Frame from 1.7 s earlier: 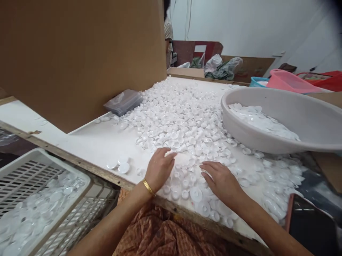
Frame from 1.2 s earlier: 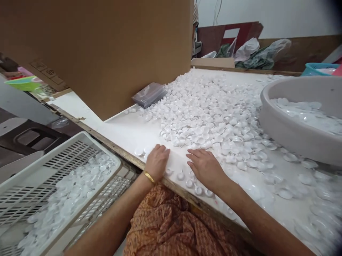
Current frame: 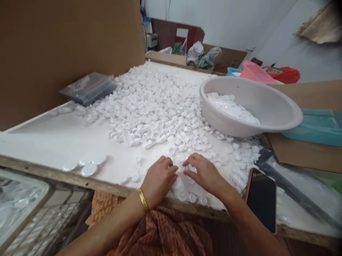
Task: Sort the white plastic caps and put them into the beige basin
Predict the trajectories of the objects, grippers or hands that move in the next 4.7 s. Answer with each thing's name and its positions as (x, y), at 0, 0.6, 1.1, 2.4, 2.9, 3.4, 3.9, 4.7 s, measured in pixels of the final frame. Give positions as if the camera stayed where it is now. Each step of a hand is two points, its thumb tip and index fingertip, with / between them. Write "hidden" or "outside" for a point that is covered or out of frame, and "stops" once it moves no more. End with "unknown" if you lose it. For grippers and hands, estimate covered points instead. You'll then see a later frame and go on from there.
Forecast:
left hand: (177, 178)/(179, 177) (170, 152)/(172, 156) (169, 161)/(170, 161) (124, 170)/(127, 162) (126, 175)/(127, 171) (125, 177)/(128, 170) (121, 170)/(126, 160) (138, 163)/(137, 163)
right hand: (185, 176)/(182, 170) (185, 153)/(181, 151) (191, 174)/(191, 171) (172, 122)/(173, 121) (172, 151)/(170, 145) unknown

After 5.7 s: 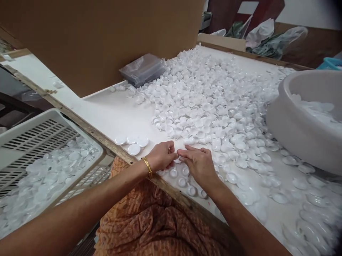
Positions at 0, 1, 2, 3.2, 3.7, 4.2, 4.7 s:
white round plastic cap: (177, 153) hidden hidden (134, 149) stops
white round plastic cap: hidden hidden hidden hidden hidden (185, 164) (176, 163)
left hand: (178, 156)/(175, 155) (177, 171)/(181, 160) (179, 186)/(175, 167) (178, 169)/(180, 164) (181, 162)/(182, 153) (186, 169)/(186, 162) (173, 168)/(177, 165)
right hand: (182, 157)/(177, 154) (179, 160)/(173, 156) (185, 166)/(176, 159) (265, 163)/(252, 155) (248, 185)/(247, 177) (200, 180)/(197, 182) (183, 178)/(178, 175)

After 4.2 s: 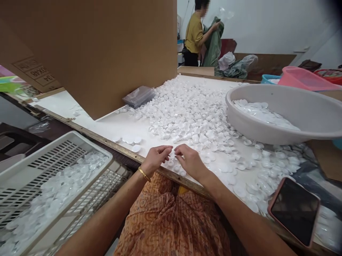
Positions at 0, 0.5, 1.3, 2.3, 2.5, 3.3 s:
white round plastic cap: (173, 151) (168, 156) (170, 157) (149, 150) (145, 148) (145, 148)
left hand: (170, 149)/(172, 149) (165, 157)/(168, 155) (169, 156)/(168, 155) (162, 145)/(162, 142) (192, 166)/(192, 166) (170, 142)/(168, 140)
right hand: (179, 155)/(177, 156) (171, 160)/(168, 158) (173, 161)/(166, 159) (212, 155)/(208, 152) (203, 169)/(203, 165) (177, 145)/(175, 141)

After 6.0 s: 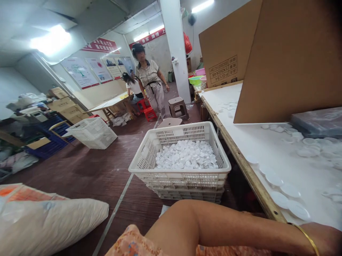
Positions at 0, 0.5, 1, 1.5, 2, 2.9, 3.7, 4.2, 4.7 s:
white round plastic cap: hidden outside outside outside outside hidden hidden (324, 218) (324, 218)

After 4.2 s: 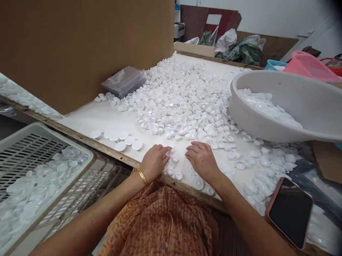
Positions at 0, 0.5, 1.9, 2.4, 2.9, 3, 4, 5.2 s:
white round plastic cap: hidden hidden (162, 146) (165, 147) (166, 146) (166, 146) (165, 144) (152, 142)
left hand: (168, 157)/(171, 150) (170, 159)/(175, 152) (161, 151)/(162, 148) (162, 151)/(164, 150) (162, 151)/(167, 149) (163, 151)/(167, 148) (160, 152)/(164, 148) (150, 150)/(153, 142)
right hand: (188, 155)/(185, 156) (194, 171)/(194, 167) (166, 149)/(163, 145) (166, 149)/(164, 145) (169, 149)/(163, 141) (169, 149)/(164, 143) (168, 148)/(164, 139) (196, 146)/(189, 141)

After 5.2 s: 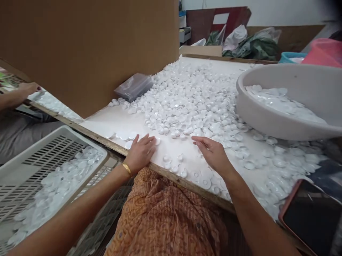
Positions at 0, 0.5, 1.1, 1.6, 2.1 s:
white round plastic cap: hidden (202, 164) (166, 152) (169, 147) (169, 148)
left hand: (154, 148)/(158, 141) (199, 171)/(200, 167) (162, 154)/(165, 153) (165, 155)/(169, 149) (166, 158)/(169, 149)
right hand: (198, 144)/(192, 139) (207, 163)/(203, 163) (166, 154)/(167, 152) (172, 151)/(169, 144) (174, 152)/(169, 146)

